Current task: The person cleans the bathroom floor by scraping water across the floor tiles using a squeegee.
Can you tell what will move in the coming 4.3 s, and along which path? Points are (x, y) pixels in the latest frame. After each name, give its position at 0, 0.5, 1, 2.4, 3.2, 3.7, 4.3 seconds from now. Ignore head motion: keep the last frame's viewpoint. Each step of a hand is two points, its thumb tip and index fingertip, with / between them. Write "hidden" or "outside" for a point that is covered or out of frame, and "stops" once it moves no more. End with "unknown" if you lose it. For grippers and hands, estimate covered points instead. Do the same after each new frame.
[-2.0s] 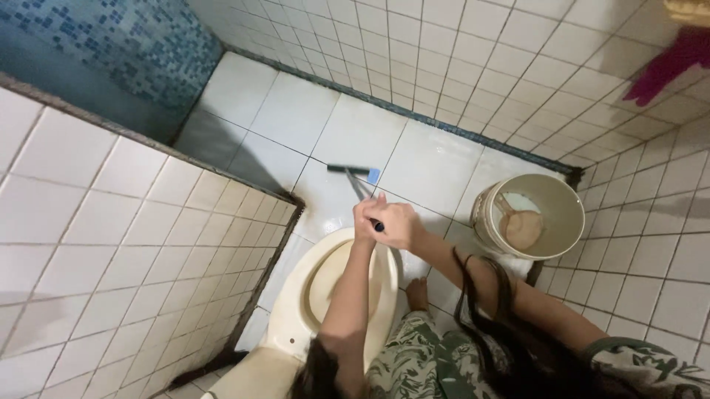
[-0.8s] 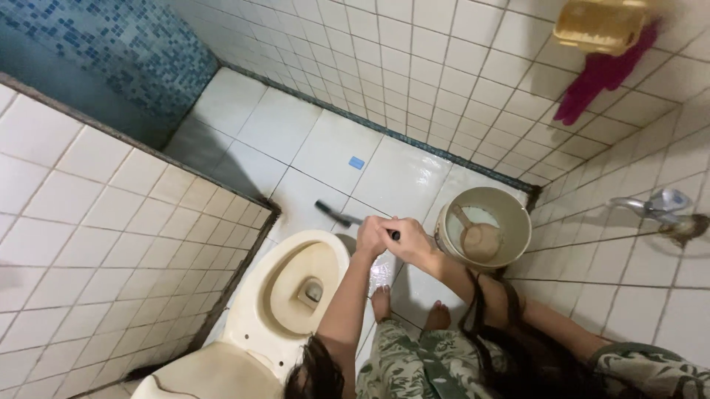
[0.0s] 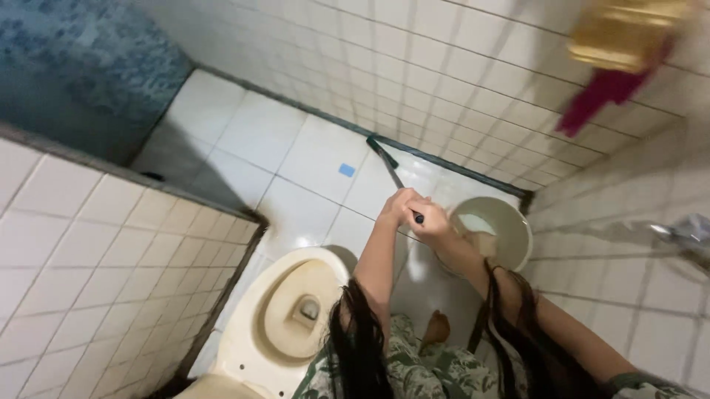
long-handled squeegee with dark green head: (393, 174) (270, 182) (297, 235) (255, 256) (208, 353) (234, 312) (320, 178)
left hand: (428, 200)/(418, 209) (316, 193)/(317, 207) (320, 217)/(326, 215) (286, 211)/(295, 214) (271, 288)/(264, 284) (295, 253)/(294, 258) (356, 153)/(354, 158)
right hand: (405, 212)/(405, 213) (298, 221)/(299, 219) (309, 249)/(309, 246) (281, 240)/(288, 236) (237, 311)/(240, 307) (260, 250)/(278, 266) (328, 156)/(344, 169)

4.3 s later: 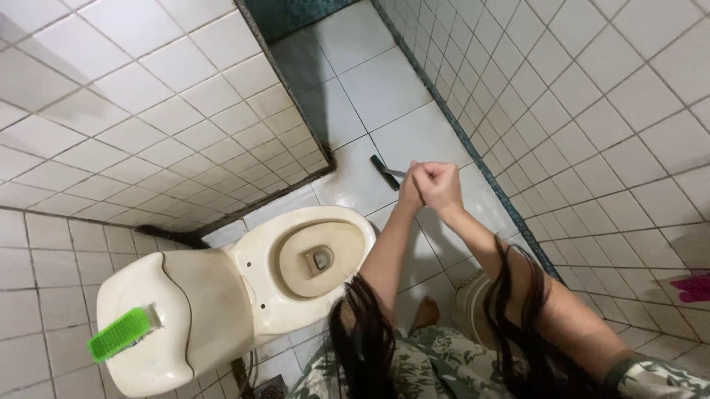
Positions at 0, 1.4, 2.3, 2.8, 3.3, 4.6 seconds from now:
long-handled squeegee with dark green head: (392, 173) (234, 188) (245, 165) (235, 164) (227, 173) (205, 180)
left hand: (435, 173)/(430, 175) (285, 173)/(288, 188) (265, 141)/(264, 145) (275, 142)/(281, 149) (263, 147)/(267, 155) (243, 168)/(255, 180)
right hand: (415, 164)/(419, 184) (274, 192)/(283, 193) (235, 135)/(247, 139) (264, 144)/(275, 147) (254, 154)/(260, 158) (231, 164)/(235, 168)

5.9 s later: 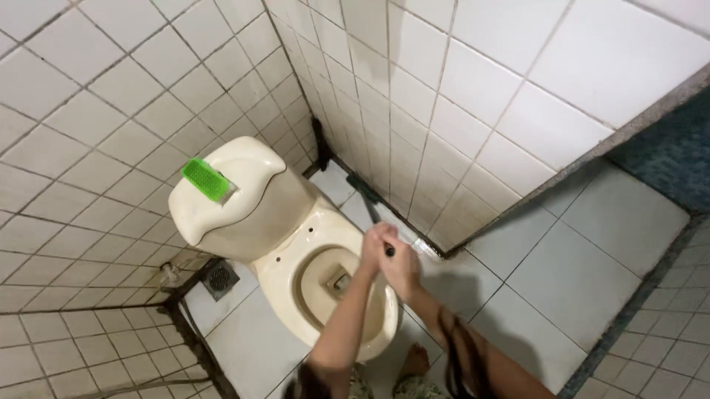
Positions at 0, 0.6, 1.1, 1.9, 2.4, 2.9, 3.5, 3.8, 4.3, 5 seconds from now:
long-handled squeegee with dark green head: (368, 204) (340, 172) (338, 187) (354, 257) (347, 242) (341, 242) (410, 241) (376, 290) (358, 282) (343, 273)
left hand: (396, 227)/(392, 231) (355, 197)/(352, 204) (381, 203)/(377, 214) (415, 269)/(412, 266) (385, 258)/(386, 260) (380, 252)/(384, 250) (412, 240)/(415, 229) (424, 283)/(423, 284) (400, 290)/(403, 286) (403, 298)/(410, 288)
right hand: (377, 232)/(381, 229) (336, 195)/(337, 196) (364, 208)/(361, 210) (403, 280)/(401, 277) (369, 285)/(370, 283) (366, 278)/(364, 277) (383, 241)/(392, 253) (403, 298)/(411, 311) (372, 310)/(376, 311) (376, 308)/(374, 304)

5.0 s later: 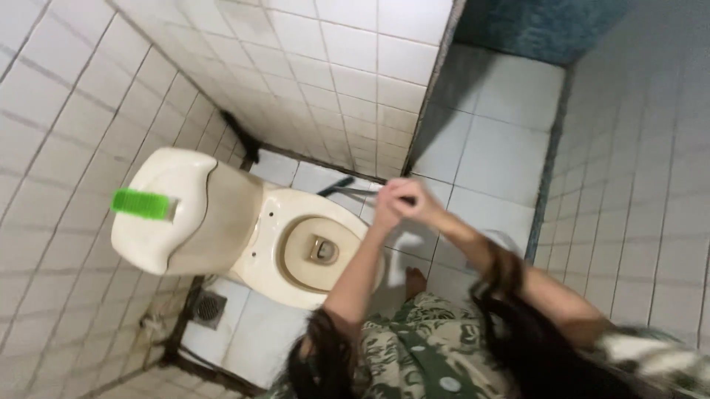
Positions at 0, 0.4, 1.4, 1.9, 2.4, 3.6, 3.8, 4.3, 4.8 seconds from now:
long-handled squeegee with dark green head: (351, 191) (408, 211) (425, 360) (453, 387) (485, 327) (397, 369) (381, 371) outside outside
small blue rectangular piece: hidden hidden (473, 314) (473, 314) (473, 314) (402, 341) (455, 358) stops
left hand: (410, 195)/(413, 185) (456, 239)/(453, 233) (458, 384)/(464, 374) outside (454, 351)/(446, 344) outside outside outside outside
right hand: (393, 202)/(389, 199) (432, 245)/(442, 241) outside outside (437, 349)/(430, 348) outside outside outside outside

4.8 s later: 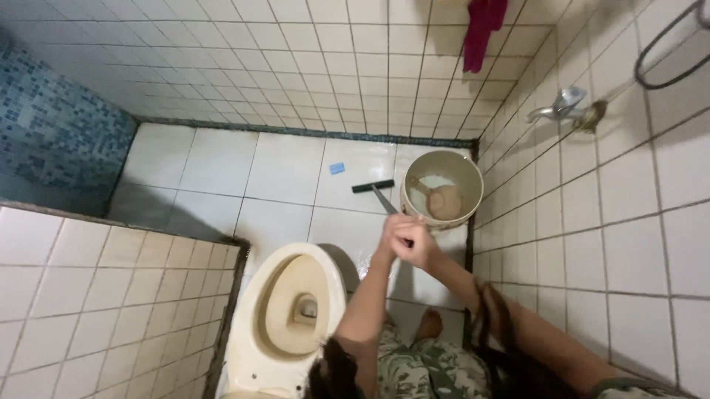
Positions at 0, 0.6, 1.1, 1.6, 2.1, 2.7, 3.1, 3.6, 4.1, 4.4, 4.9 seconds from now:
long-handled squeegee with dark green head: (382, 198) (391, 195) (380, 153) (337, 156) (322, 164) (294, 171) (297, 201) (380, 191) (365, 219) (353, 209) (320, 157)
small blue rectangular piece: (336, 168) (336, 168) (336, 168) (336, 168) (336, 168) (336, 168) (336, 168) (364, 168) (369, 154) stops
left hand: (415, 228)/(414, 230) (411, 216)/(406, 221) (405, 203)/(401, 192) (384, 186)/(386, 181) (374, 196)/(376, 191) (338, 197)/(335, 196) (353, 195)/(349, 200) (420, 216)/(421, 216) (409, 235)/(405, 234) (388, 229)/(386, 229) (360, 183)/(359, 185)
right hand: (392, 239)/(401, 243) (401, 234)/(399, 214) (398, 196)/(400, 184) (365, 181)/(367, 179) (354, 196)/(354, 195) (313, 196)/(327, 197) (333, 189)/(334, 192) (395, 226)/(398, 225) (390, 238)/(390, 242) (365, 238)/(367, 239) (338, 180)/(341, 183)

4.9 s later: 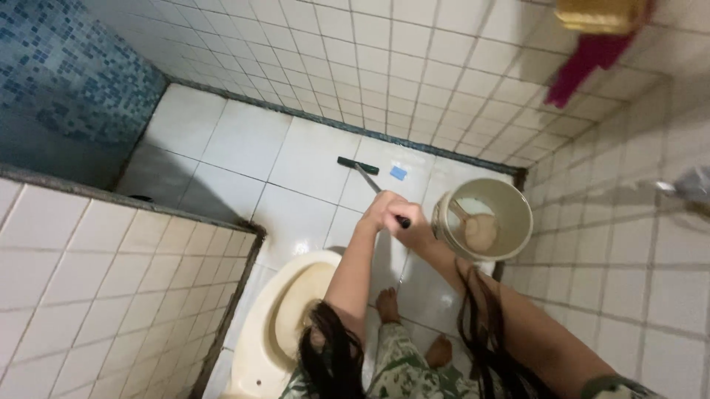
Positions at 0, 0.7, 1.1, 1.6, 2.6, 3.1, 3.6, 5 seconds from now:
long-handled squeegee with dark green head: (368, 180) (310, 115) (257, 163) (297, 168) (334, 173) (310, 153) (257, 144) (421, 103)
left hand: (405, 214)/(403, 215) (347, 153)/(348, 152) (311, 159)/(315, 164) (341, 139)/(338, 135) (360, 164)/(359, 165) (345, 149)/(343, 154) (295, 135)/(303, 144) (467, 129)/(461, 130)
right hand: (388, 215)/(389, 219) (335, 155)/(336, 152) (299, 168)/(296, 158) (322, 145)/(322, 148) (357, 175)/(350, 170) (348, 165)/(343, 160) (305, 157)/(298, 158) (465, 114)/(468, 128)

